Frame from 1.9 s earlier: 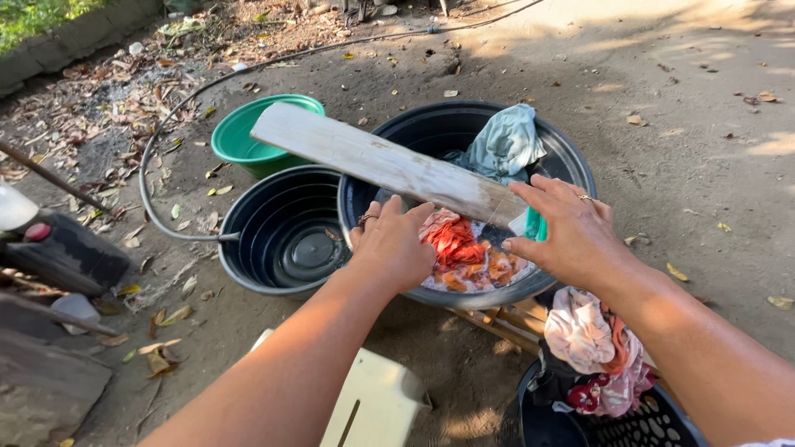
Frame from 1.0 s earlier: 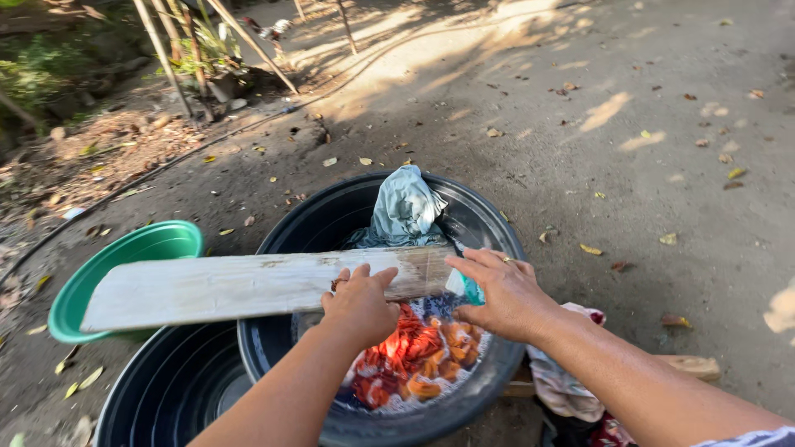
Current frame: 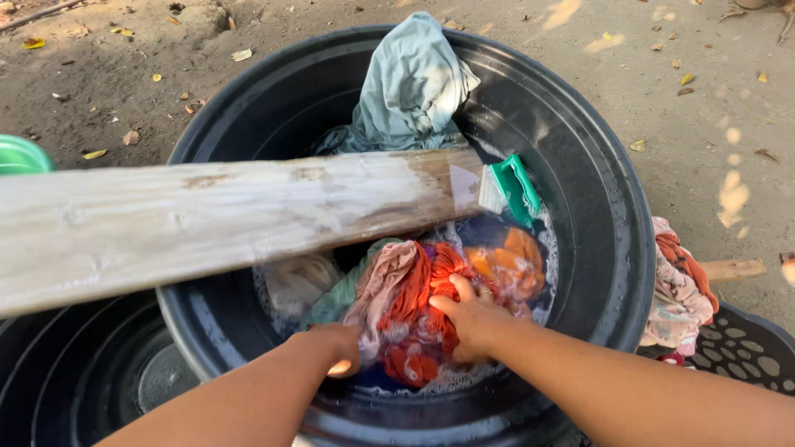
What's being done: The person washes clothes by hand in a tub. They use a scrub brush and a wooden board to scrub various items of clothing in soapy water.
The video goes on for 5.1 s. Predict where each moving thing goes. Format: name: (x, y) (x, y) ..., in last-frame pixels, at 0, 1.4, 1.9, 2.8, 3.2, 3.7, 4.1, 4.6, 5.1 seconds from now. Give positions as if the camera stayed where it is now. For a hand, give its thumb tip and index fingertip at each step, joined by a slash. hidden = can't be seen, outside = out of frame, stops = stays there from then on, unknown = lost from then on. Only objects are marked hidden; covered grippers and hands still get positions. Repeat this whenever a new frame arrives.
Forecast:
red garment: (422, 304) (400, 294) (396, 285) (405, 296) (387, 238) (404, 200) (389, 177) (373, 161) (373, 161)
orange garment: (507, 264) (503, 283) (468, 275) (475, 318) (435, 262) (446, 206) (435, 222) (431, 217) (420, 215)
left hand: (344, 362)/(349, 338) (382, 307)/(394, 277) (426, 277)/(423, 265) (420, 343)/(394, 258) (416, 243)/(420, 225) (398, 103)/(417, 105) (388, 141)/(383, 146) (426, 183)/(418, 180) (415, 196)/(429, 171)
right hand: (459, 366)/(432, 301) (456, 323)/(457, 295) (468, 223)/(474, 204) (447, 265)/(440, 259) (462, 189)/(446, 173) (471, 200)/(441, 217) (433, 245)/(460, 208) (442, 193)/(430, 175) (440, 281)/(443, 253)

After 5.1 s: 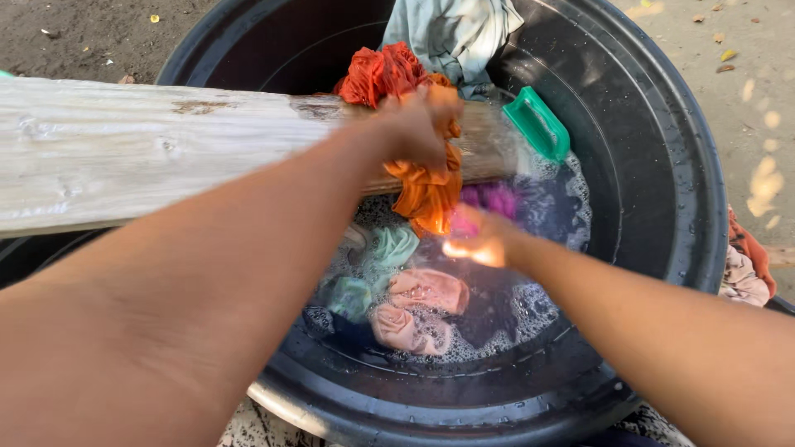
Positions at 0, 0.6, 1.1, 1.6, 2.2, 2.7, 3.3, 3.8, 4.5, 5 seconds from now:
orange garment: (430, 168) (405, 107) (384, 55) stops
magenta underwear: (487, 205) (447, 252) (474, 289) (499, 236) (456, 245) (440, 243) (476, 203) (421, 205) (511, 153) (417, 192)
green scrub brush: (537, 124) (537, 124) (537, 124) (527, 119) (525, 165) (531, 223) (533, 160) (537, 150) stops
pale wooden board: (211, 149) (211, 149) (211, 149) (211, 149) (211, 149) (216, 171) (183, 181) stops
white soap bar: hidden hidden hidden hidden hidden hidden hidden hidden (528, 221) (517, 144)
right hand: (446, 248)/(448, 212) (437, 246)/(437, 196) (452, 289)/(447, 285) (523, 168)/(530, 133) (530, 213)/(519, 186) (533, 259)/(518, 241) (549, 190)/(550, 144) (526, 213)/(535, 200) (494, 183)/(475, 181) (489, 154)/(500, 136)

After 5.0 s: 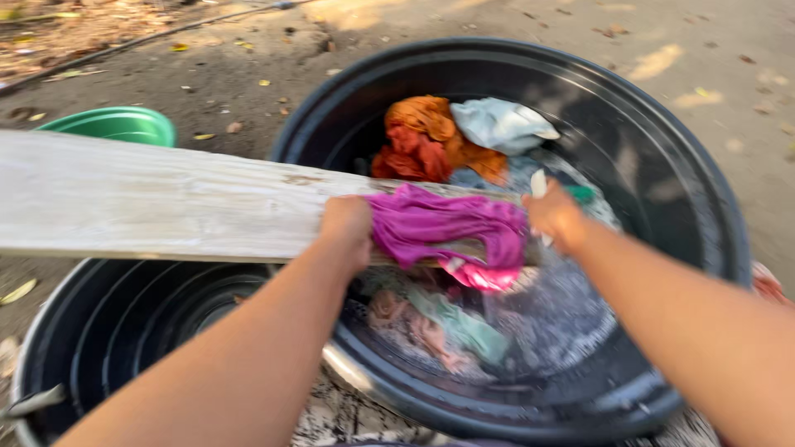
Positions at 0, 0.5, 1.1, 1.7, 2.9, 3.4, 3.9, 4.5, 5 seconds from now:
magenta underwear: (450, 228) (426, 223) (443, 224) (469, 226) (480, 234) (473, 230) (461, 228) (460, 224) (450, 221)
green scrub brush: (576, 195) (576, 195) (540, 201) (419, 192) (421, 204) (456, 202) (534, 225) (538, 229) (518, 216)
white soap bar: (539, 192) (541, 207) (543, 226) stops
left hand: (363, 202)/(369, 193) (369, 203)/(382, 183) (371, 197)/(369, 183) (371, 213)/(379, 199) (393, 186)/(403, 188) (386, 217)/(387, 210) (398, 189)/(392, 194) (378, 216)/(397, 209) (375, 211)/(392, 199)
right hand: (521, 197)/(532, 181) (458, 199)/(466, 182) (543, 189)/(559, 177) (423, 225)/(446, 176) (421, 235)/(442, 185) (448, 229)/(475, 187) (519, 231)/(550, 194) (515, 228)/(541, 190) (506, 221)/(531, 186)

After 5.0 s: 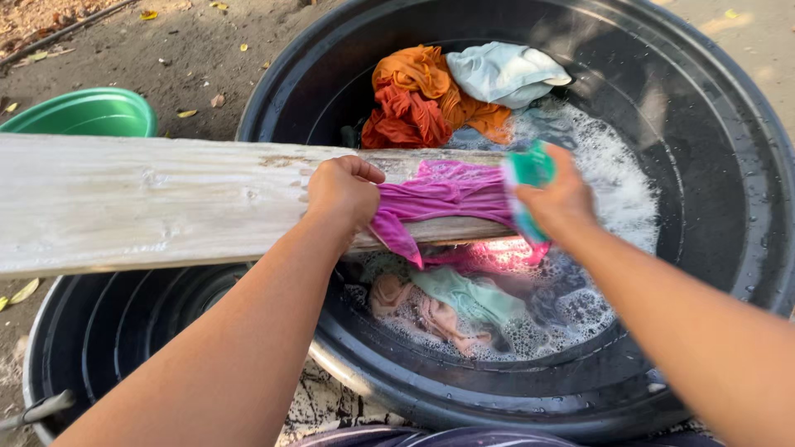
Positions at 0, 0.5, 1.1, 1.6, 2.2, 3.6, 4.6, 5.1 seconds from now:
magenta underwear: (450, 201) (453, 201) (443, 200) (498, 200) (446, 208) (450, 194) (438, 205) (438, 198)
green scrub brush: (530, 186) (454, 178) (513, 143) (423, 166) (516, 194) (489, 167) (444, 210) (498, 211)
left hand: (361, 198)/(379, 182) (376, 206)/(388, 201) (417, 184)/(403, 170) (383, 211)/(374, 194) (368, 225)/(383, 219) (402, 158)/(404, 164) (357, 186)/(359, 194) (344, 163)/(365, 177)
right hand: (517, 192)/(544, 147) (448, 199)/(464, 143) (476, 184)/(504, 131) (422, 207)/(443, 149) (490, 197)/(516, 139) (463, 163)/(474, 83) (454, 204)/(478, 144) (512, 192)/(543, 135)

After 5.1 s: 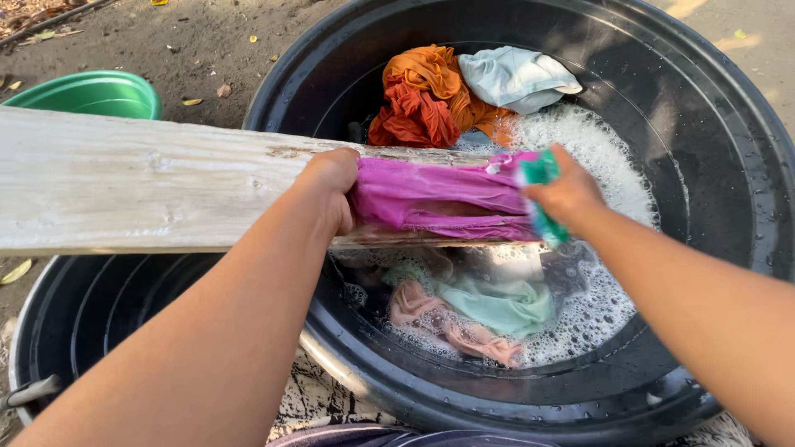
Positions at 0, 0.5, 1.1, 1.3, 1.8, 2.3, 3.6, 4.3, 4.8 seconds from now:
magenta underwear: (445, 195) (443, 189) (493, 192) (452, 202) (511, 237) (509, 266) (440, 279) (488, 298) (484, 316)
green scrub brush: (543, 194) (529, 180) (422, 206) (541, 202) (590, 178) stops
left hand: (354, 153)/(374, 168) (371, 138)/(387, 145) (382, 206)/(387, 201) (370, 200)/(365, 195) (503, 339)/(515, 315) (459, 244)/(462, 248) (461, 242)/(490, 251) (453, 274)/(475, 287) (476, 256)/(503, 268)
right hand: (518, 195)/(552, 141) (501, 172)/(536, 122) (422, 208)/(445, 146) (520, 188)/(546, 139) (517, 208)/(551, 154) (588, 250)/(584, 247) (439, 274)/(441, 268) (493, 268)/(497, 266) (473, 254)/(479, 272)

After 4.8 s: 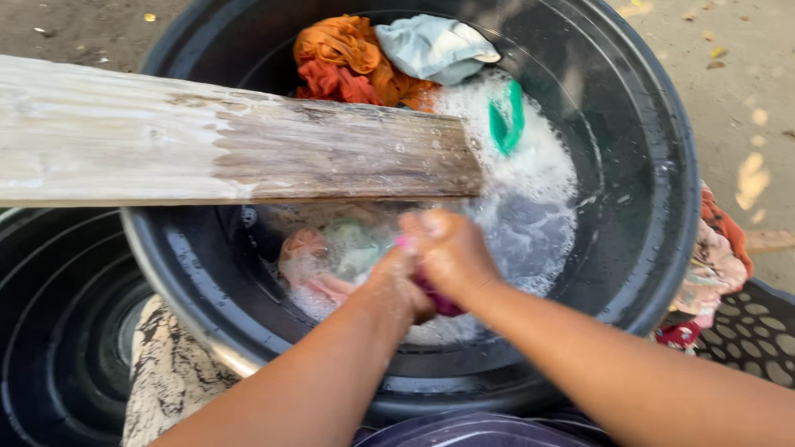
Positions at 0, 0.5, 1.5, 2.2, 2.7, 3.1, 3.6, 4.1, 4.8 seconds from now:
magenta underwear: (429, 283) (415, 270) (436, 199) (386, 237) (435, 270) (388, 242) (449, 269) (439, 255) (395, 253)
left hand: (417, 230)/(443, 238) (402, 240)/(426, 254) (422, 217)/(445, 210) (424, 232)/(436, 231) (413, 238)/(424, 243) (414, 238)/(429, 244) (420, 248)/(437, 256) (437, 235)/(460, 245) (404, 225)/(430, 238)
right hand: (412, 221)/(420, 240) (405, 255)/(411, 235) (426, 202)/(428, 184) (377, 247)/(383, 230) (427, 236)/(436, 226) (379, 255)/(390, 241) (456, 211)/(460, 227) (433, 222)/(422, 213) (387, 247)/(393, 235)

